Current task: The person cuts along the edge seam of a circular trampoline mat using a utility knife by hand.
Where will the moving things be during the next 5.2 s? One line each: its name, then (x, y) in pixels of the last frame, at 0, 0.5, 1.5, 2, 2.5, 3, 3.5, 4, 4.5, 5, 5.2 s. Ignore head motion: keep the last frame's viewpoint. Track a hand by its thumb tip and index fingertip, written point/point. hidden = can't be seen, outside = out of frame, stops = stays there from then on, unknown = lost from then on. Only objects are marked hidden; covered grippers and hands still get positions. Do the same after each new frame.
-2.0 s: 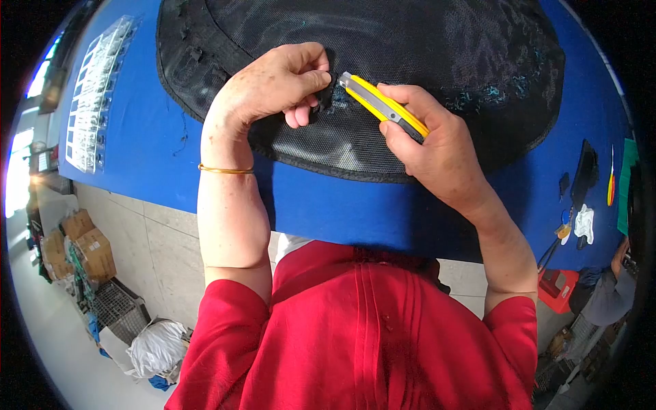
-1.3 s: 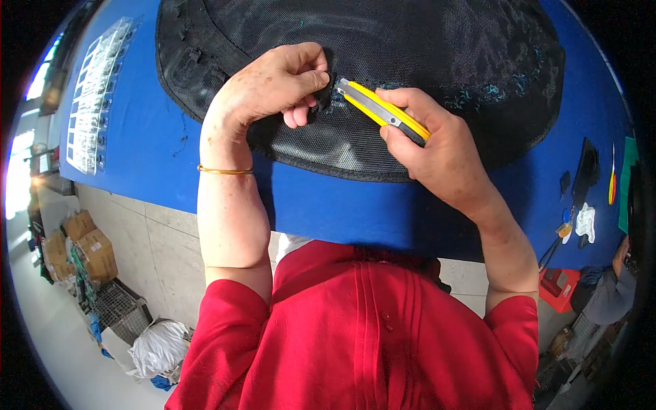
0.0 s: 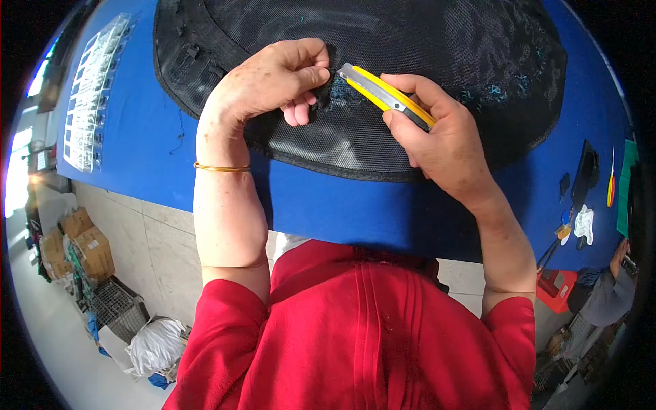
yellow utility knife: (387, 97) (387, 100) (381, 118) (389, 102) (396, 90) (387, 99) (384, 107) (380, 116) (382, 114) (388, 102) (396, 91)
right hand: (389, 116)/(387, 89) (386, 117)/(387, 89) (385, 135)/(377, 103) (390, 120)/(390, 92) (396, 109)/(398, 81) (386, 117)/(386, 90) (385, 124)/(385, 95) (383, 134)/(381, 103) (385, 132)/(381, 103) (388, 119)/(387, 94) (393, 111)/(394, 86)

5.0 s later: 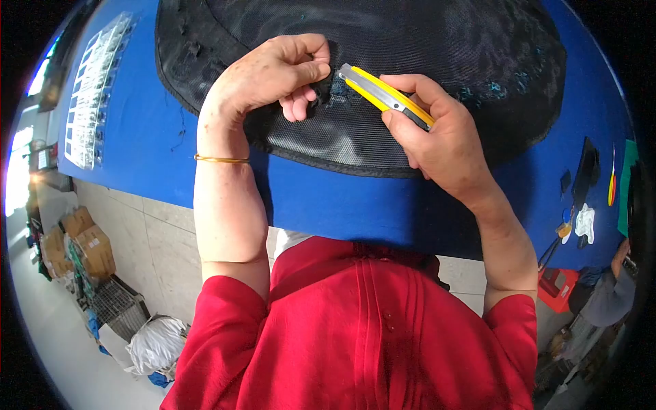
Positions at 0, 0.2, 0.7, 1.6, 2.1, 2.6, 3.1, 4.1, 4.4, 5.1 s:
yellow utility knife: (387, 97) (395, 87) (386, 93) (381, 103) (381, 115) (427, 59) (433, 60) (394, 105) (393, 110) (390, 114)
left hand: (330, 66)/(323, 77) (330, 66)/(323, 78) (330, 66)/(323, 78) (331, 67)/(322, 73) (329, 66)/(321, 73) (350, 73)/(316, 76) (330, 68)/(317, 73) (331, 90)/(328, 100) (331, 91)/(329, 99) (326, 94)/(326, 93)
right hand: (387, 114)/(386, 89) (392, 107)/(393, 82) (386, 112)/(385, 86) (381, 121)/(381, 93) (388, 127)/(381, 100) (424, 74)/(421, 51) (428, 76)/(427, 51) (398, 119)/(394, 97) (393, 124)/(393, 99) (385, 128)/(386, 111)

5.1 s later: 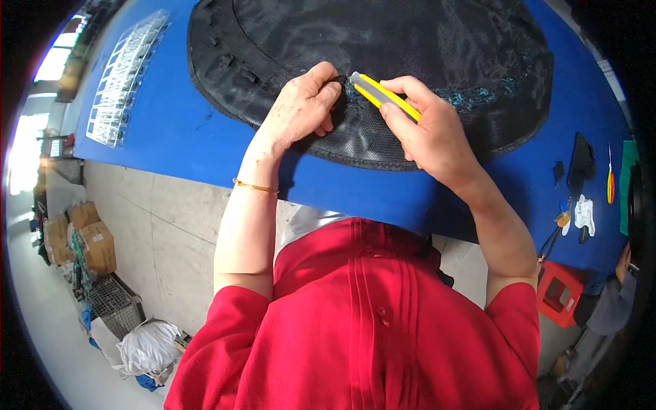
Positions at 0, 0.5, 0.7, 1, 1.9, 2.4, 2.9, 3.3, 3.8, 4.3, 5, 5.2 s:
yellow utility knife: (388, 98) (383, 116) (389, 110) (401, 89) (389, 97) (390, 98) (398, 102) (396, 99) (392, 99) (388, 98) (386, 106) (383, 104)
right hand: (385, 109)/(386, 97) (381, 120)/(378, 107) (388, 120)/(385, 109) (401, 101)/(401, 85) (387, 105)/(382, 82) (391, 106)/(387, 84) (402, 106)/(390, 88) (401, 110)/(390, 86) (397, 114)/(385, 83) (394, 111)/(383, 80) (387, 117)/(378, 86) (386, 116)/(379, 85)

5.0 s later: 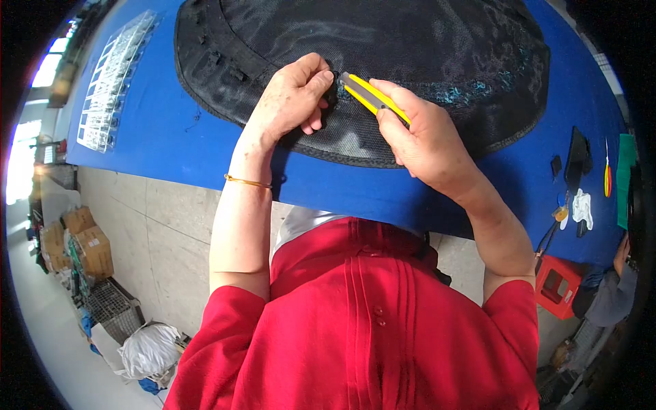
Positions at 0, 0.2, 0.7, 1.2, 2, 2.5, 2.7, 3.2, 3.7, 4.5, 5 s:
yellow utility knife: (378, 101) (376, 99) (373, 111) (391, 86) (384, 79) (381, 80) (381, 81) (383, 77) (384, 72) (388, 92) (384, 93)
right hand: (380, 113)/(370, 80) (379, 112)/(370, 79) (376, 125)/(371, 97) (398, 101)/(390, 71) (411, 94)/(384, 74) (409, 97)/(380, 78) (409, 97)/(380, 78) (411, 95)/(382, 75) (410, 87)/(383, 69) (395, 100)/(383, 74) (388, 100)/(378, 81)

